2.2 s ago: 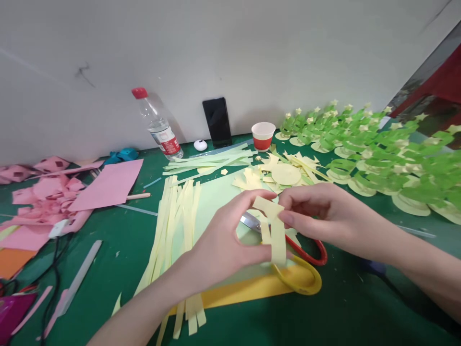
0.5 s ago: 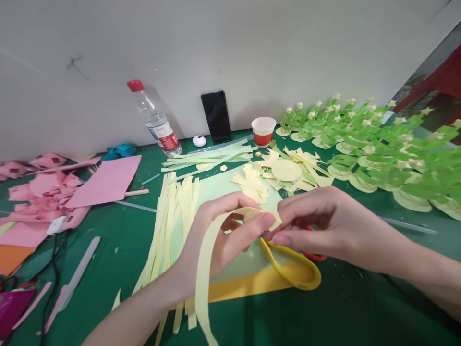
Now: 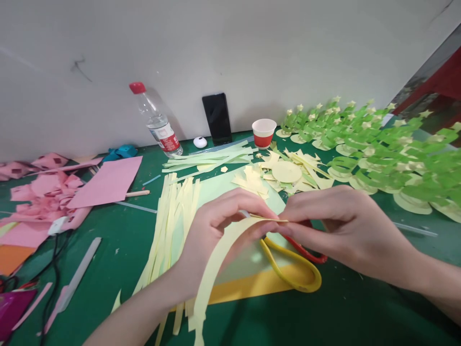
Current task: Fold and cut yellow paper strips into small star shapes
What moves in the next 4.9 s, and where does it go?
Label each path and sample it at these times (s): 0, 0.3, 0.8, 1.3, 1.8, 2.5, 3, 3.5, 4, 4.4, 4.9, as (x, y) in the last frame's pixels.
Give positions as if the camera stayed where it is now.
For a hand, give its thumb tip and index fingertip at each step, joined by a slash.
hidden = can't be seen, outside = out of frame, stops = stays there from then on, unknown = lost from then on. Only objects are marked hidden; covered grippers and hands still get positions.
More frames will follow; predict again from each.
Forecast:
yellow paper strip: (225, 242) (236, 260) (254, 265) (258, 252) (263, 245) (275, 252) (323, 247) (317, 252) (323, 232) (320, 233) (327, 233)
left hand: (279, 223)/(282, 231) (269, 236)/(292, 244) (271, 220)/(271, 226) (271, 223)/(282, 224) (275, 226)/(283, 225) (275, 230)/(286, 229) (285, 240)/(294, 239) (279, 231)/(288, 236) (270, 219)/(269, 217) (262, 210)/(273, 215) (272, 219)/(277, 223)
right hand: (268, 227)/(294, 258) (277, 241)/(280, 243) (270, 227)/(290, 236) (281, 226)/(305, 254) (280, 224)/(311, 256) (277, 228)/(305, 257) (293, 243)/(318, 256) (270, 231)/(299, 251) (268, 220)/(283, 224) (266, 222)/(288, 222) (268, 212)/(290, 224)

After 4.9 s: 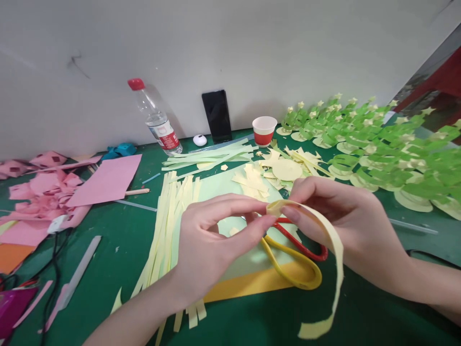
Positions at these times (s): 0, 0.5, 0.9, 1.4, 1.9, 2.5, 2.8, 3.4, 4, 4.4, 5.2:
yellow paper strip: (330, 231) (336, 231) (343, 237) (345, 245) (341, 249) (342, 241) (344, 250) (348, 236) (249, 229) (227, 197) (253, 198)
left hand: (273, 217)/(279, 221) (275, 220)/(283, 230) (260, 206)/(278, 237) (278, 229)/(271, 257) (275, 223)/(272, 255) (281, 226)/(276, 250) (271, 225)/(264, 258) (255, 222)/(291, 232) (273, 218)/(295, 225) (272, 216)/(272, 206) (277, 211)/(279, 223)
right hand: (270, 210)/(292, 222) (268, 213)/(282, 229) (278, 216)/(302, 244) (279, 223)/(296, 252) (277, 222)/(298, 245) (273, 223)/(298, 249) (270, 227)/(293, 251) (272, 229)/(296, 244) (281, 215)/(294, 242) (277, 219)/(321, 249) (286, 227)/(312, 244)

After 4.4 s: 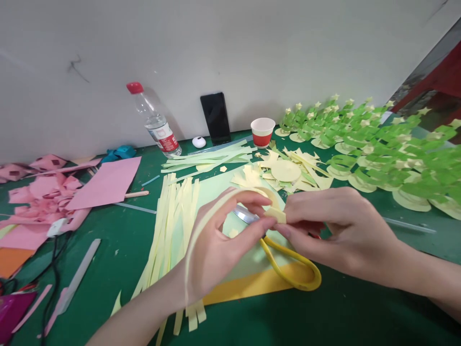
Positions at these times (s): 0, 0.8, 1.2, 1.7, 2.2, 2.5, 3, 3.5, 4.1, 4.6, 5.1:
yellow paper strip: (225, 199) (251, 200) (238, 194) (243, 201) (224, 203) (227, 204) (232, 199) (236, 197) (247, 194) (252, 195) (254, 199)
left hand: (270, 218)/(270, 208) (274, 212)/(276, 224) (263, 204)/(266, 210) (272, 215)/(275, 219) (272, 214)/(284, 224) (273, 219)/(286, 226) (271, 218)/(283, 220) (269, 219)/(282, 225) (272, 212)/(278, 221) (273, 217)/(279, 223) (273, 219)/(277, 226)
right hand: (275, 221)/(318, 250) (284, 228)/(310, 245) (278, 212)/(276, 210) (281, 208)/(285, 231) (271, 225)/(283, 226) (270, 228)/(280, 239) (276, 224)/(286, 242) (261, 227)/(277, 234) (262, 221)/(279, 234) (270, 224)/(301, 256) (258, 231)/(280, 255)

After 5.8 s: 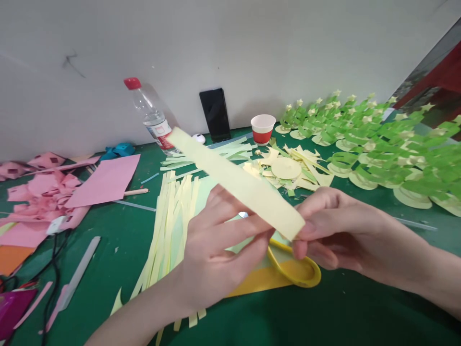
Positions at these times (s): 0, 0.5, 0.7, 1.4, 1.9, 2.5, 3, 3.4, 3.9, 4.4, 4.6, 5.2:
yellow paper strip: (241, 185) (308, 165) (287, 180) (276, 187) (280, 189) (308, 257) (251, 155) (234, 176) (226, 189) (227, 191) (233, 194) (231, 186)
left hand: (266, 226)/(296, 232) (265, 214)/(276, 217) (271, 215)/(274, 215) (274, 212)/(275, 225) (276, 218)/(270, 252) (281, 223)/(266, 260) (253, 194)/(257, 218) (263, 209)/(272, 216) (261, 197)/(268, 205) (262, 201)/(267, 212) (265, 206)/(270, 213) (267, 209)/(271, 214)
right hand: (284, 234)/(295, 259) (278, 215)/(279, 223) (266, 214)/(286, 224) (274, 210)/(280, 219) (261, 219)/(285, 226) (282, 214)/(273, 237) (273, 202)/(280, 221) (267, 214)/(267, 227) (276, 203)/(270, 211) (275, 205)/(273, 213) (275, 206)/(274, 215) (264, 213)/(273, 228)

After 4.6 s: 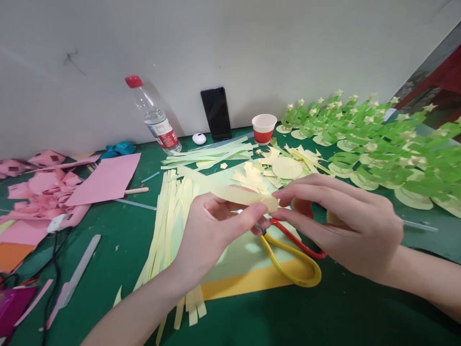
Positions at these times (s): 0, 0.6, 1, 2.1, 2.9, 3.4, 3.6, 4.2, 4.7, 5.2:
yellow paper strip: (234, 193) (233, 185) (236, 183) (257, 176) (288, 158) (274, 174) (276, 171) (298, 163) (283, 183) (309, 249)
left hand: (267, 206)/(272, 212) (268, 208)/(272, 213) (266, 209)/(275, 219) (265, 215)/(277, 217) (267, 211)/(264, 229) (268, 216)/(270, 233) (267, 214)/(273, 232) (274, 214)/(271, 247) (262, 216)/(267, 256) (252, 205)/(252, 251)
right hand: (277, 206)/(276, 214) (266, 212)/(275, 228) (270, 218)/(286, 229) (279, 220)/(305, 247) (272, 218)/(279, 224) (267, 226)/(280, 222) (264, 224)/(279, 220) (264, 219)/(287, 221) (264, 220)/(289, 232) (276, 207)/(262, 218)

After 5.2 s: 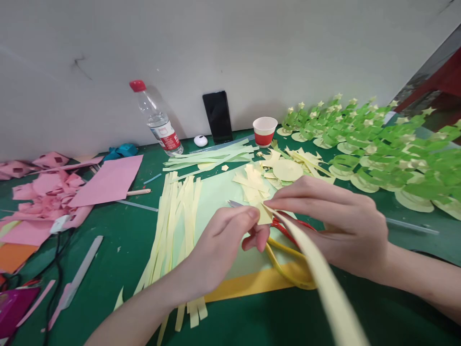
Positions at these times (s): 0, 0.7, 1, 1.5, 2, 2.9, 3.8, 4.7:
yellow paper strip: (310, 250) (265, 179) (242, 198) (238, 196) (238, 195) (259, 180) (260, 191) (346, 263)
left hand: (254, 207)/(254, 252) (268, 212)/(266, 206) (276, 216)/(279, 216) (274, 212)/(283, 215) (273, 215)/(282, 222) (271, 206)/(273, 213) (271, 207)/(271, 237) (276, 226)/(306, 228)
right hand: (277, 209)/(263, 219) (279, 213)/(283, 228) (278, 213)/(285, 226) (277, 208)/(271, 215) (274, 215)/(270, 215) (273, 218)/(295, 250) (276, 231)/(301, 264) (287, 227)/(325, 244)

